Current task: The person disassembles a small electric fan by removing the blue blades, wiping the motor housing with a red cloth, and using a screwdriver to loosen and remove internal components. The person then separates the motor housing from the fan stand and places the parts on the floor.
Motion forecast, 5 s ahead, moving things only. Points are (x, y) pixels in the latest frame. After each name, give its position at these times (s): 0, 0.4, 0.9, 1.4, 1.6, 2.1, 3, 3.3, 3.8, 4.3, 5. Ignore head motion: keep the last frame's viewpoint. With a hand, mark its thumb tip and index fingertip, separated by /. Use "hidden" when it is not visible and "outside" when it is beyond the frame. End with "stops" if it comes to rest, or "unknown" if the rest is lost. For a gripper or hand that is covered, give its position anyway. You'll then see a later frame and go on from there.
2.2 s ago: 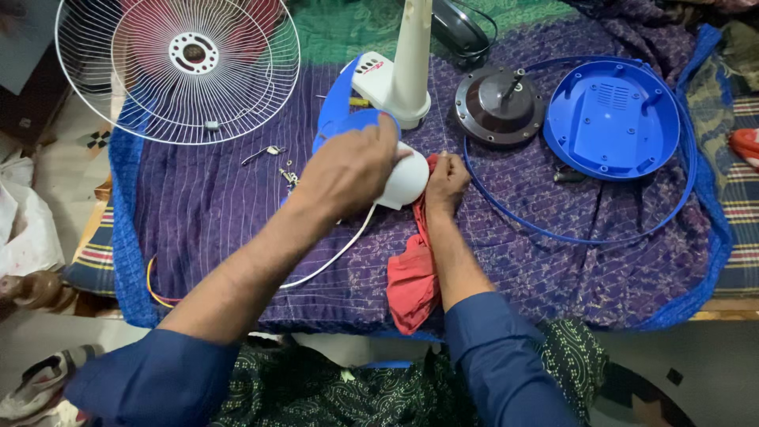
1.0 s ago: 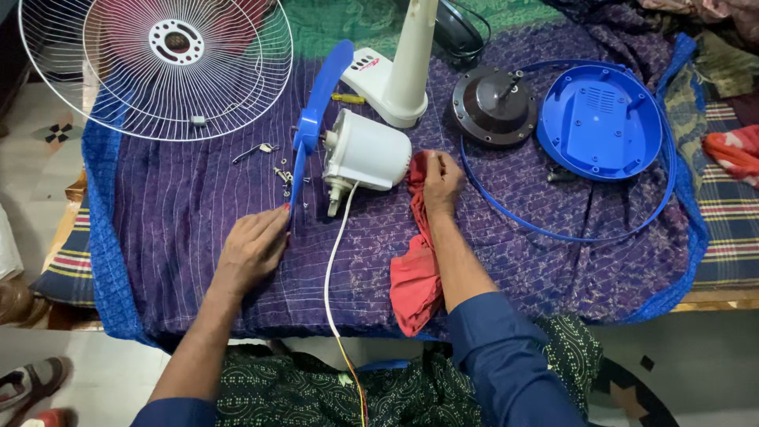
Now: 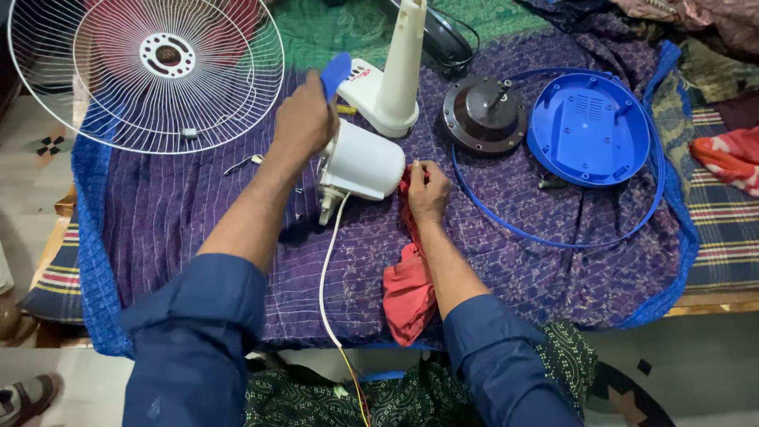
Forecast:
white fan motor with blue blades: (344, 157) (366, 177) (349, 209) (345, 204) stops
red cloth: (409, 278) (410, 278) (411, 273) (424, 266) (422, 257) (406, 252) (395, 287) (419, 262) (403, 286) (422, 265) (403, 285)
left hand: (334, 98)/(315, 80) (354, 174)/(371, 157) (342, 251)/(333, 238) (336, 241)/(322, 222) (337, 240)/(321, 222) (339, 243)/(320, 227) (340, 238)/(321, 222) (341, 238)/(322, 221) (343, 238)/(322, 228) (339, 245)/(322, 233) (340, 243)/(322, 233)
right hand: (417, 162)/(413, 167) (433, 160)/(422, 164) (435, 161)/(425, 164) (466, 197)/(483, 172) (472, 193)/(496, 167) (325, 266)/(353, 201) (376, 202)/(372, 185) (359, 236)/(367, 209) (366, 165)/(359, 159) (369, 217)/(369, 188) (388, 171)/(392, 164)

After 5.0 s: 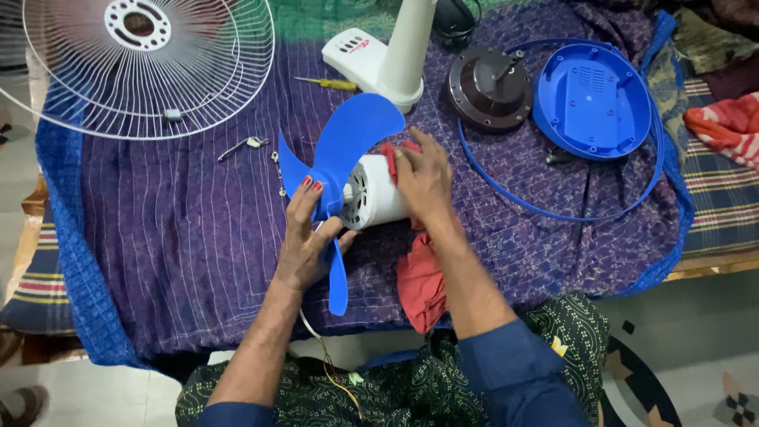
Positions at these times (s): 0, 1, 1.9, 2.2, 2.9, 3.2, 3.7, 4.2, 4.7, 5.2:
red cloth: (420, 270) (445, 243) (469, 231) (482, 234) (475, 234) (484, 233) (458, 246) (482, 237) (492, 241) (493, 240)
right hand: (399, 155)/(400, 147) (549, 145)/(523, 148) (386, 230)/(380, 203) (396, 188)/(383, 166) (386, 230)/(381, 211) (395, 180)/(389, 168) (427, 172)/(430, 170) (408, 219)/(408, 197) (443, 200)/(438, 183) (433, 203)/(432, 187)

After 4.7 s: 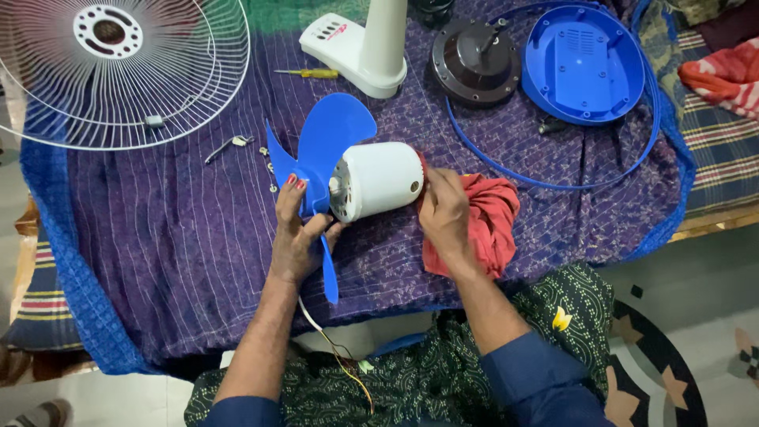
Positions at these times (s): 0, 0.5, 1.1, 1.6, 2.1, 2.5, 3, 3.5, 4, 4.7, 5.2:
white fan motor with blue blades: (349, 183) (348, 181) (344, 186) (350, 186) (353, 179) (357, 171) (357, 165) (353, 155) (348, 139) (335, 129) (337, 130)
red cloth: (485, 221) (485, 220) (474, 214) (476, 215) (478, 222) (481, 220) (484, 219) (480, 218) (451, 246) (450, 215) (449, 215)
left hand: (344, 226)/(326, 222) (346, 226)/(327, 221) (349, 224)/(329, 218) (347, 226)/(334, 219) (352, 220)/(341, 203) (361, 213)/(305, 166) (344, 193)/(300, 149) (333, 172)/(304, 133) (296, 156)/(293, 140) (310, 159)/(325, 163) (317, 168)/(328, 169)
right hand: (432, 183)/(426, 165) (422, 187)/(419, 171) (370, 162)/(355, 149) (378, 158)/(366, 147) (409, 168)/(402, 140) (419, 159)/(412, 133) (431, 163)/(425, 137) (408, 186)/(421, 136) (404, 201)/(437, 126) (397, 107)/(387, 44) (399, 113)/(389, 49)

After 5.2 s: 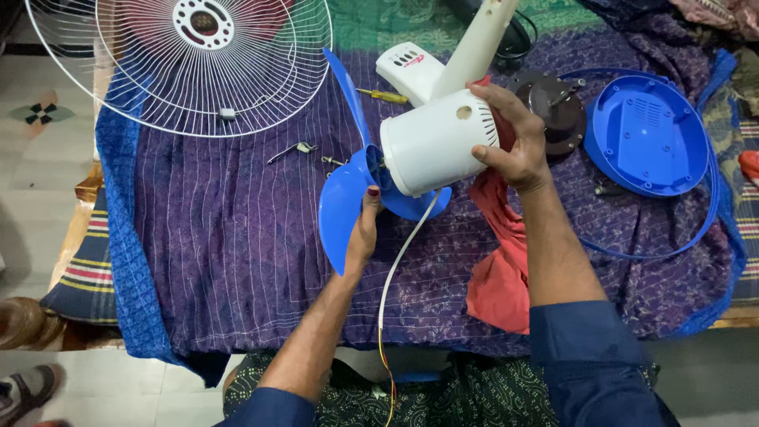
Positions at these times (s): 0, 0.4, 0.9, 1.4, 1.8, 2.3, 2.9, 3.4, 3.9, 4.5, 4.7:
white fan motor with blue blades: (403, 154) (407, 158) (410, 156) (441, 162) (441, 174) (433, 183) (436, 180) (428, 181) (430, 185) stops
red cloth: (503, 261) (503, 261) (509, 265) (517, 247) (517, 257) (505, 272) (512, 259) stops
left hand: (374, 187)/(380, 187) (376, 188)/(378, 190) (382, 196)/(387, 202) (415, 219)/(415, 199) (410, 216)/(379, 194) (398, 217)/(361, 201) (419, 226)/(386, 194) (422, 238)/(388, 186) (406, 213)/(377, 197) (415, 223)/(392, 197) (416, 224)/(384, 192)
right hand: (473, 152)/(476, 90) (477, 164)/(483, 99) (483, 167)/(496, 94) (487, 115)/(473, 67) (488, 142)/(481, 94) (468, 128)/(482, 105) (470, 133)/(468, 105) (462, 140)/(467, 107) (458, 140)/(467, 107) (457, 144)/(468, 110) (462, 136)/(467, 112)

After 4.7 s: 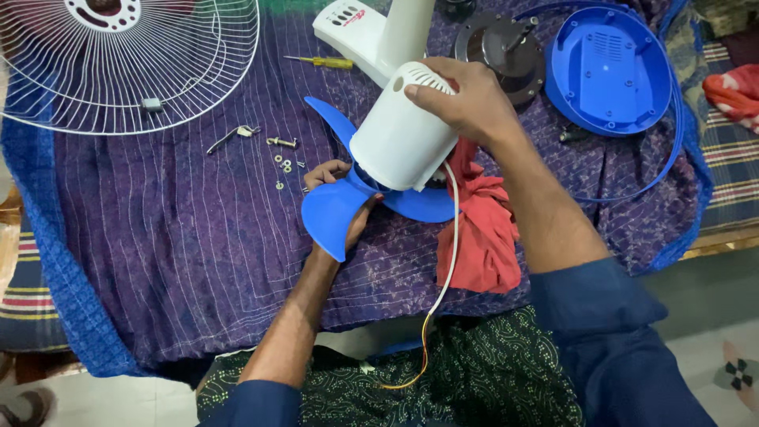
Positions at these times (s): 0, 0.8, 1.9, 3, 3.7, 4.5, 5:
white fan motor with blue blades: (391, 157) (399, 153) (375, 165) (346, 162) (372, 160) (351, 149) (361, 153)
red cloth: (480, 223) (486, 224) (464, 230) (487, 218) (458, 231) (462, 214) (453, 213)
left hand: (386, 196)/(346, 168) (387, 196)/(354, 165) (336, 180)/(335, 159) (308, 176)/(317, 158) (340, 187)/(328, 154) (335, 171)/(280, 134) (351, 170)/(299, 130)
right hand: (413, 94)/(418, 65) (435, 83)/(435, 60) (439, 120)/(409, 127) (370, 180)/(363, 138) (429, 127)/(427, 122) (444, 115)/(437, 114) (439, 115)/(434, 116)

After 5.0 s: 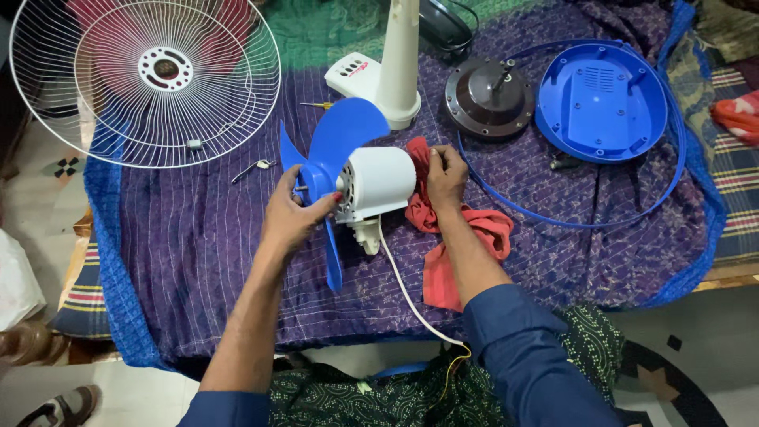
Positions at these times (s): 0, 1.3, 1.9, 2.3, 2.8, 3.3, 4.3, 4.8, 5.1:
white fan motor with blue blades: (353, 183) (359, 166) (368, 186) (378, 207) (389, 217) (406, 219) (384, 198) (393, 212) (395, 212)
red cloth: (451, 240) (470, 255) (475, 255) (463, 255) (455, 279) (462, 274) (463, 268) (462, 274) (465, 279)
left hand: (340, 197)/(304, 165) (356, 167)/(316, 127) (353, 213)/(344, 154) (338, 242)/(371, 201) (368, 263)/(397, 251) (400, 275)/(429, 257) (359, 208)/(355, 176) (370, 237)/(348, 176) (374, 229)/(346, 194)
right hand: (434, 149)/(431, 151) (401, 185)/(403, 174) (427, 188)/(427, 184) (429, 193)/(428, 184) (440, 214)/(433, 205) (441, 187)/(431, 177) (457, 215)/(450, 206) (466, 240)/(455, 234) (467, 245)/(456, 243)

